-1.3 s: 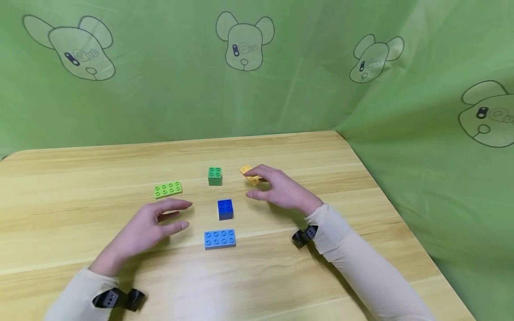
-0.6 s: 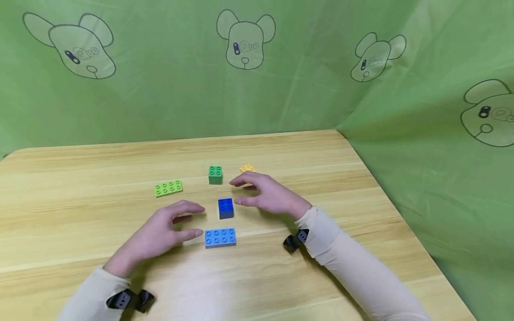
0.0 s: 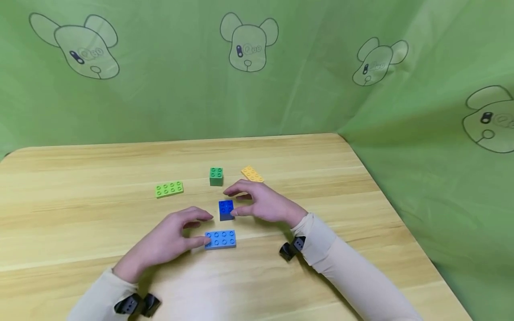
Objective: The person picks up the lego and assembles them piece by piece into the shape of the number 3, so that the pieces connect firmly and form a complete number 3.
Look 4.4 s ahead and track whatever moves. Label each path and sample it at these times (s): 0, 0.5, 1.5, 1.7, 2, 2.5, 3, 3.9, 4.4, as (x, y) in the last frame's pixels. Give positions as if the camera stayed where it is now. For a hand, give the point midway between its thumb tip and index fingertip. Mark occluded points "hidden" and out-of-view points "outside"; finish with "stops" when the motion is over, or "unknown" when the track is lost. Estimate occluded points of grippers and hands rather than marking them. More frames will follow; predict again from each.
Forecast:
dark blue square brick: (226, 210) (227, 210) (228, 209) (229, 208) (230, 208) (234, 206) (233, 212) (230, 218) (229, 222)
right hand: (240, 202) (240, 205) (240, 205) (240, 205) (241, 204) (244, 203) (245, 209) (242, 216) (241, 221)

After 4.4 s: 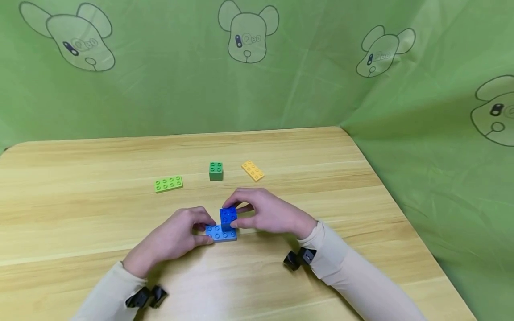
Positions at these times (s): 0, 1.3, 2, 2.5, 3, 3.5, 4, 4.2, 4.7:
left hand: (229, 233) (229, 233) (230, 235) (230, 234) (212, 207) (191, 184) (182, 181) (182, 181) (181, 185)
right hand: (240, 217) (242, 228) stops

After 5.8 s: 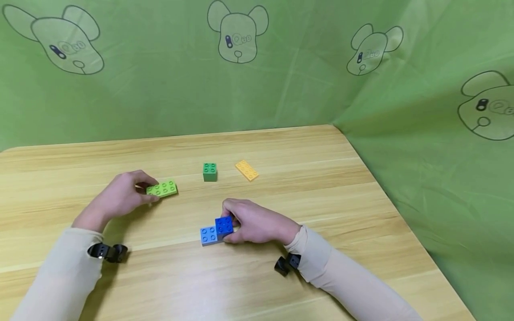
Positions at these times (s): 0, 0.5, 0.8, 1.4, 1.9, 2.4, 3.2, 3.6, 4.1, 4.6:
lime green flat lego plate: (162, 189) (164, 192) (170, 195) (180, 198) (187, 201) (197, 208) (206, 216) (209, 219) (213, 221) (216, 223)
left hand: (172, 191) (175, 195) (180, 197) (191, 201) (197, 203) (207, 210) (216, 220) (218, 223) (222, 224) (225, 226)

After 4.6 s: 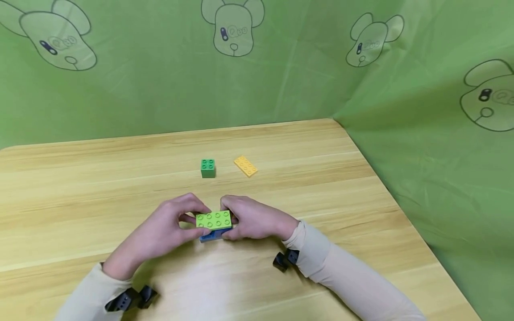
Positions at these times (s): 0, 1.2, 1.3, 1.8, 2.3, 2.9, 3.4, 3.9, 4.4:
left hand: (223, 223) (224, 223) (224, 223) (223, 223) (223, 224) (217, 196) (210, 168) (215, 162) (219, 163)

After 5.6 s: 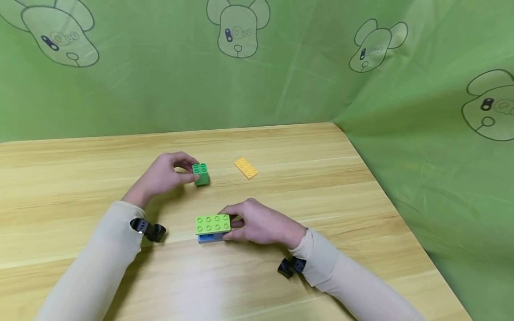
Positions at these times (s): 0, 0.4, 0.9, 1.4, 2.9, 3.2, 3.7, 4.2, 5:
green square brick: (201, 174) (199, 179) (198, 183) (196, 182) (206, 187) (211, 192) (217, 200) (221, 209) (222, 216)
left hand: (212, 171) (210, 176) (208, 179) (208, 180) (219, 186) (224, 191) (229, 199) (233, 208) (234, 215)

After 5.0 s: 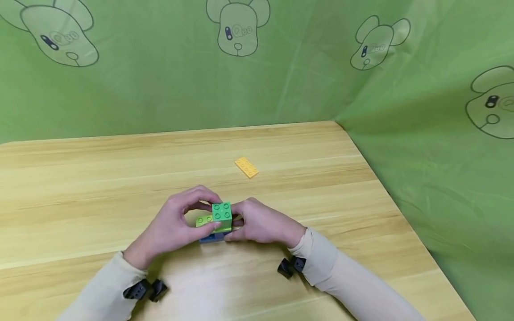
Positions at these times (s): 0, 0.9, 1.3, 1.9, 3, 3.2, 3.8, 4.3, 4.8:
left hand: (234, 215) (234, 217) (235, 219) (236, 219) (225, 202) (226, 189) (242, 169) (247, 164) (251, 162)

